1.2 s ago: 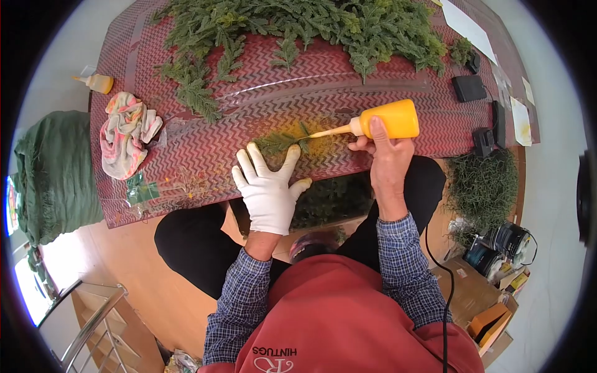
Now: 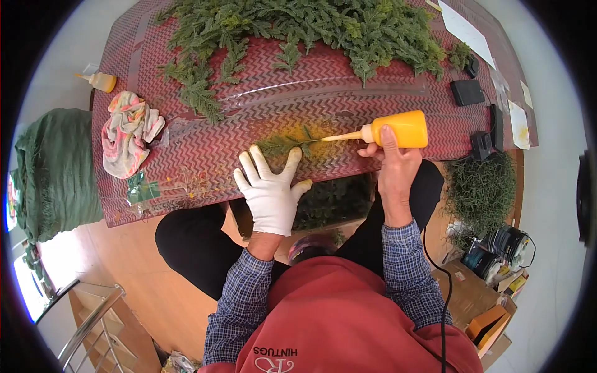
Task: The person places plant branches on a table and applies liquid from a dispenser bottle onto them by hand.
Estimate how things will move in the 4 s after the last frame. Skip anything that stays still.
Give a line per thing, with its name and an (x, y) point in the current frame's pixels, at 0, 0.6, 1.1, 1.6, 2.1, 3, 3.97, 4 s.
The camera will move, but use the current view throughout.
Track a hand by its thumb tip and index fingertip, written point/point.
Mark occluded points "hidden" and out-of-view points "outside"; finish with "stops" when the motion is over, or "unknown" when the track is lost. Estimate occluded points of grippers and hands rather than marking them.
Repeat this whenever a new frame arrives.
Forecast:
yellow squeeze bottle with long nozzle: (395, 131) (414, 125) (426, 123) (424, 121) (421, 121) (344, 129) (370, 130) (372, 131)
green fir sprig: (289, 143) (289, 144) (323, 178) hidden hidden hidden hidden hidden
green fir sprig: (208, 107) (208, 107) (208, 107) (199, 97) (283, 156) (266, 144) hidden hidden
left hand: (306, 181)/(293, 148) (303, 185)/(293, 150) (298, 192)/(310, 180) (217, 110)/(198, 118) (268, 173)/(260, 164) (296, 180)/(279, 145) unknown
right hand: (385, 127)/(378, 125) (406, 121)/(398, 118) (431, 118)/(416, 114) (430, 116)/(414, 112) (426, 116)/(411, 113) (333, 131)/(328, 127) (359, 126)/(355, 123) (359, 127)/(356, 124)

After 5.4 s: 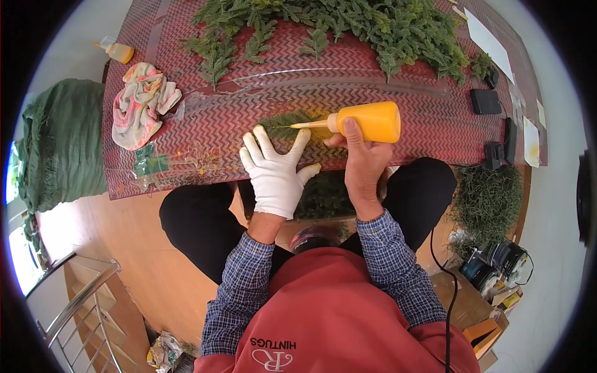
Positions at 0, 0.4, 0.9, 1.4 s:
yellow squeeze bottle with long nozzle: (365, 122) (390, 131) (412, 127) (448, 124)
green fir sprig: (285, 125) (286, 125) (288, 125) (334, 169)
left hand: (312, 164)/(301, 129) (312, 163)/(302, 128) (306, 165)/(294, 125) (306, 170)/(321, 156)
right hand: (353, 120)/(348, 118) (374, 125)/(370, 121) (401, 121)/(395, 117) (447, 119)/(435, 113)

